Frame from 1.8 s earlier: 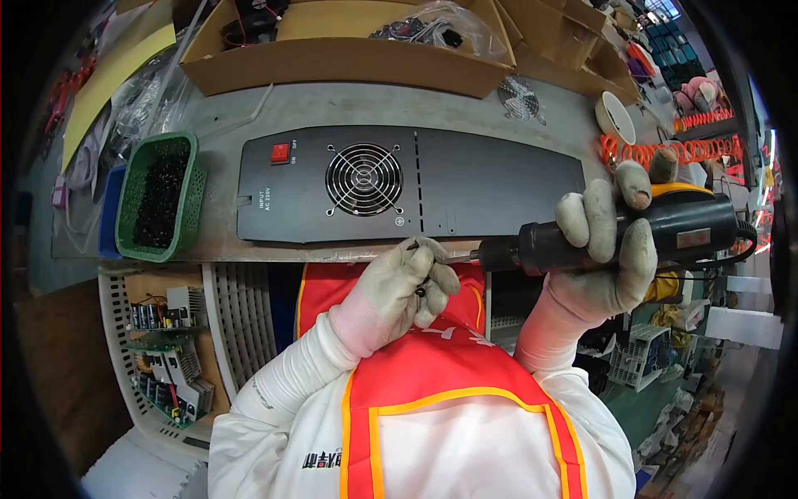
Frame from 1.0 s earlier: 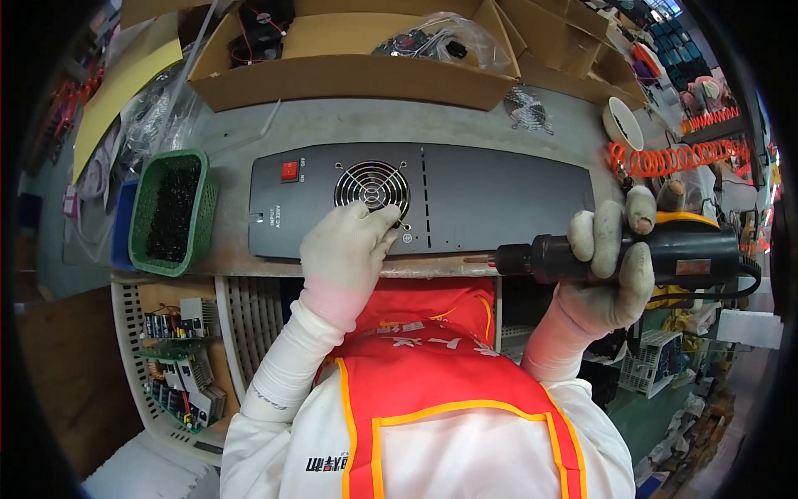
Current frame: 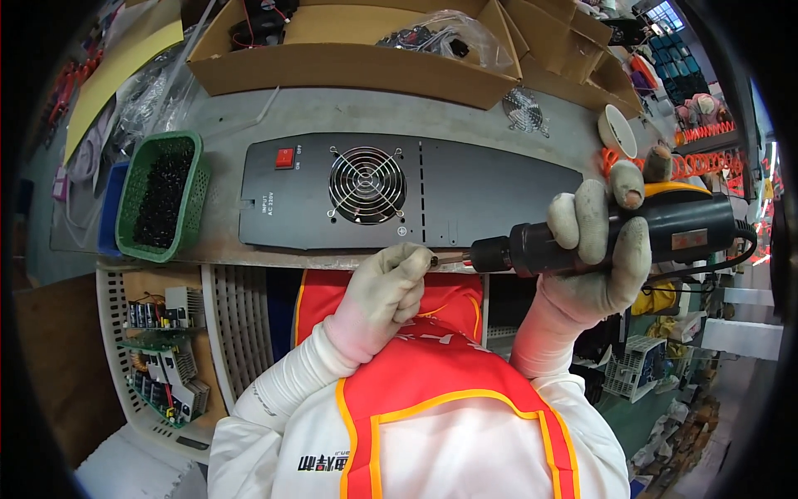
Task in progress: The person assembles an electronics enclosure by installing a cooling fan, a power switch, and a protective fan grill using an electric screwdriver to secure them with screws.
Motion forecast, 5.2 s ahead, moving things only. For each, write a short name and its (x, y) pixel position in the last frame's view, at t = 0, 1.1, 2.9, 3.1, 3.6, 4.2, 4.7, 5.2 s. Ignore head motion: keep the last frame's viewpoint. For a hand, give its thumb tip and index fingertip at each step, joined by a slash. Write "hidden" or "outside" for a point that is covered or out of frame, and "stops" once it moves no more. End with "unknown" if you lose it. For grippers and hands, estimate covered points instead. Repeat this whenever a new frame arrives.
black and orange electric screwdriver: (623, 237) (652, 230) (529, 178) (528, 176) (658, 224) (632, 238) (608, 225) (610, 219)
small black screw: (433, 259) (482, 241) (402, 219) stops
left hand: (422, 250)/(421, 272) (361, 232)/(353, 162) (371, 225)/(357, 171) (372, 224)/(358, 173) (365, 222)/(353, 171) (418, 268)/(429, 276) (410, 252)/(425, 258) (415, 244)/(430, 259)
right hand: (635, 228)/(659, 139) (673, 220)/(688, 173) (451, 184)/(481, 125) (445, 190)/(458, 161) (684, 232)/(701, 180) (650, 232)/(658, 182) (622, 217)/(629, 150) (616, 209)/(624, 147)

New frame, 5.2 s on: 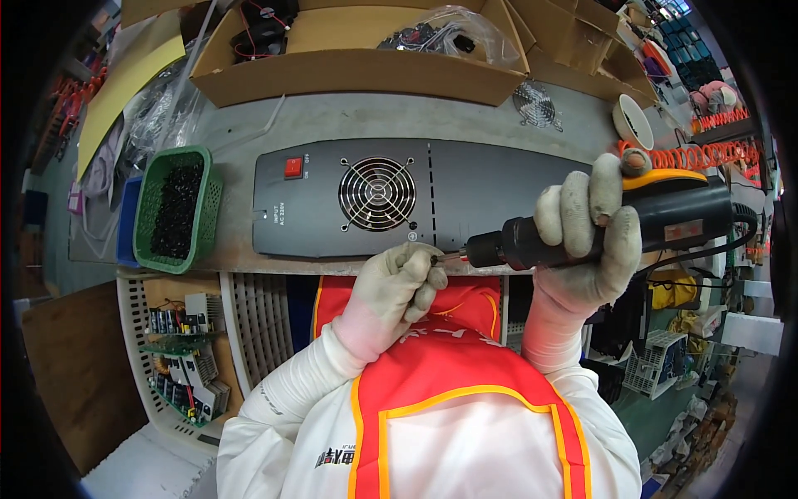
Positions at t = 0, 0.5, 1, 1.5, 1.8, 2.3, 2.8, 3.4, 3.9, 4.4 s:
black and orange electric screwdriver: (617, 225) (618, 219) (561, 92) (515, 78) (499, 89) (603, 97) (595, 202) (550, 195) (548, 182) (436, 49)
small black screw: (435, 259) (443, 255) (420, 154) (406, 154) stops
small black screw: hidden hidden hidden hidden hidden hidden hidden (408, 252) (415, 244) (342, 160)
left hand: (424, 248)/(441, 262) (433, 248)/(445, 257) (406, 222)/(389, 179) (408, 230)/(390, 186) (409, 233)/(389, 187) (402, 230)/(381, 197) (371, 251)/(387, 253) (370, 242)/(394, 246) (379, 231)/(401, 258) (411, 253)/(392, 204)
right hand: (623, 214)/(631, 146) (619, 208)/(636, 137) (516, 75)/(544, 29) (446, 87)/(468, 31) (431, 101)/(431, 71) (617, 85)/(610, 19) (612, 182)/(613, 115) (558, 183)/(563, 83) (549, 167)/(551, 75) (389, 46)/outside

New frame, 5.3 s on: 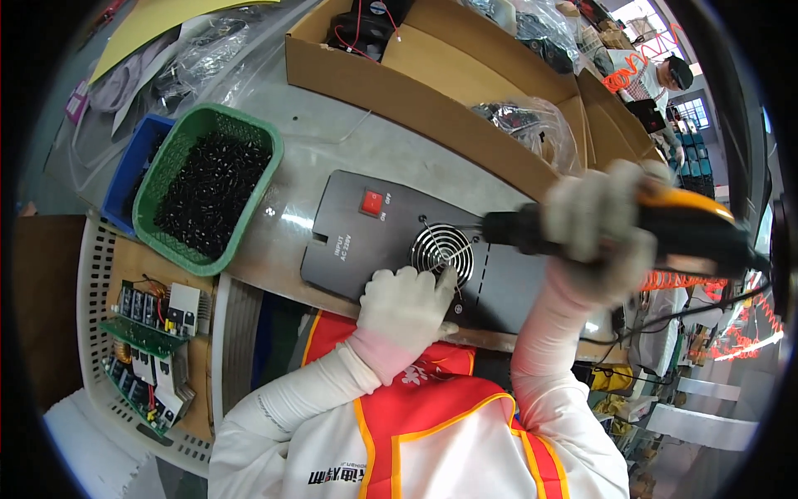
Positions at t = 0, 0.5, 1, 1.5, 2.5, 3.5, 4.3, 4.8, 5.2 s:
black and orange electric screwdriver: (630, 233) (634, 406) (625, 447) (612, 471) outside (669, 348) (622, 286) (611, 271) (611, 271)
silver and black pneumatic screwdriver: hidden hidden hidden hidden hidden hidden (619, 313) (609, 294) (618, 296)
small black screw: hidden hidden (420, 322) (425, 316) (408, 286) hidden hidden hidden (408, 281)
left hand: (448, 328)/(450, 273) (401, 335)/(414, 336) (428, 335)/(440, 332) (430, 320)/(433, 337) (431, 319)/(445, 288) (441, 314)/(443, 284) (378, 293)/(368, 274) (303, 248)/(308, 224) (153, 224)/(183, 199)
right hand: (630, 245)/(646, 175) (619, 340)/(633, 292) (622, 366)/(640, 314) (601, 361)/(623, 299) (540, 289)/(578, 210) (685, 336)/(703, 279) (592, 258)/(596, 253) (609, 313)/(616, 298) (621, 314)/(635, 294)

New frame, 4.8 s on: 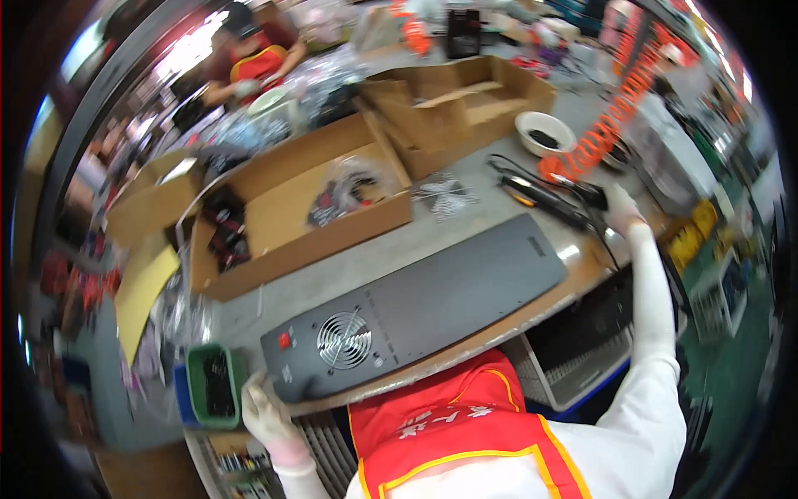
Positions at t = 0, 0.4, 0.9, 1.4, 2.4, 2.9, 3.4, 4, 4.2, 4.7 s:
silver and black pneumatic screwdriver: (591, 195) (606, 185) (703, 173) (618, 231) (486, 346) (487, 345) (484, 336) (485, 334) (481, 337) (460, 347)
left hand: (249, 387)/(260, 373) (201, 410)/(211, 393) (163, 375)/(164, 366) (205, 387)/(200, 383) (380, 394)/(389, 375) (426, 370)/(437, 362) (427, 363)/(442, 364) (418, 359)/(444, 365) (425, 358)/(444, 365) (417, 373)/(433, 366)
right hand: (607, 210)/(601, 191) (626, 194)/(616, 165) (679, 170)/(680, 159) (629, 232)/(613, 204) (493, 373)/(474, 287) (476, 353)/(470, 291) (465, 346)/(463, 290) (466, 341)/(462, 285) (461, 347)/(459, 291) (446, 359)/(440, 314)

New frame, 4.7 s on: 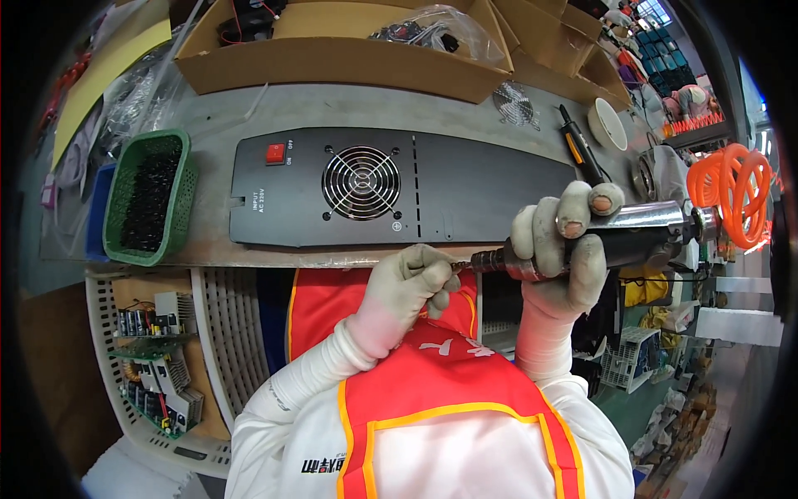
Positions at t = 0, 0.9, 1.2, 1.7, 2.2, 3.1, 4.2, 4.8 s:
silver and black pneumatic screwdriver: (605, 241) (569, 195) (567, 191) (556, 181) (545, 194) (530, 236) (533, 239) (530, 220)
dark gray enclosure panel with red switch: (416, 186) (416, 186) (416, 186) (416, 186) (420, 172) (428, 173) stops
round wire fan grill: (360, 182) (360, 182) (360, 182) (360, 182) (365, 170) (374, 176) stops
left hand: (445, 260)/(454, 260) (338, 252)/(327, 173) (335, 249)/(329, 168) (336, 250)/(331, 169) (369, 254)/(358, 173) (366, 274)/(365, 192) (365, 271)/(364, 188) (371, 266)/(365, 189)
right hand: (580, 247)/(605, 195) (489, 196)/(520, 146) (488, 192)/(516, 142) (476, 188)/(499, 141) (468, 213)/(488, 170) (460, 232)/(472, 226) (466, 244)/(480, 224) (465, 245)/(477, 188)

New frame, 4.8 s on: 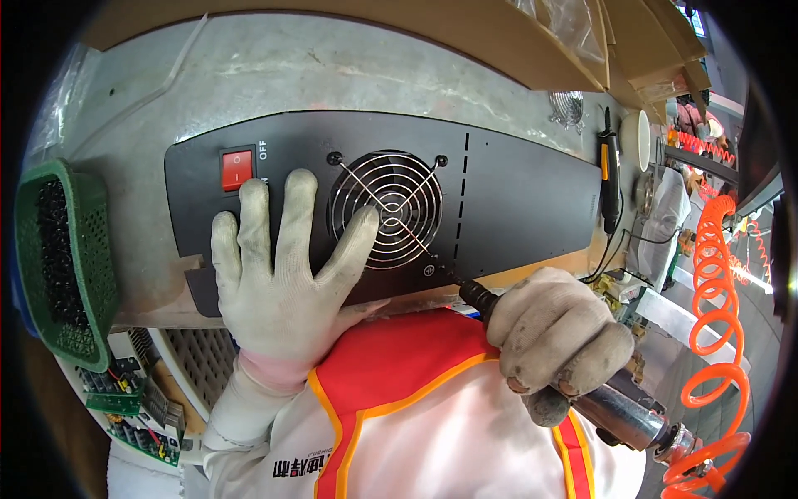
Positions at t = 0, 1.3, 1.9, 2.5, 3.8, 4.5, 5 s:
silver and black pneumatic screwdriver: (583, 380) (697, 98) hidden (632, 217) (620, 241) stops
dark gray enclosure panel with red switch: (463, 203) (493, 192) (492, 173) (480, 177) (709, 241) (646, 69) (648, 67)
round wire fan grill: (387, 210) (402, 135) (390, 142) (325, 240) (758, 187) (658, 27) hidden
left hand: (361, 298)/(364, 215) (313, 197)/(355, 123) (303, 205)/(359, 152) (168, 386)/(203, 335) unknown

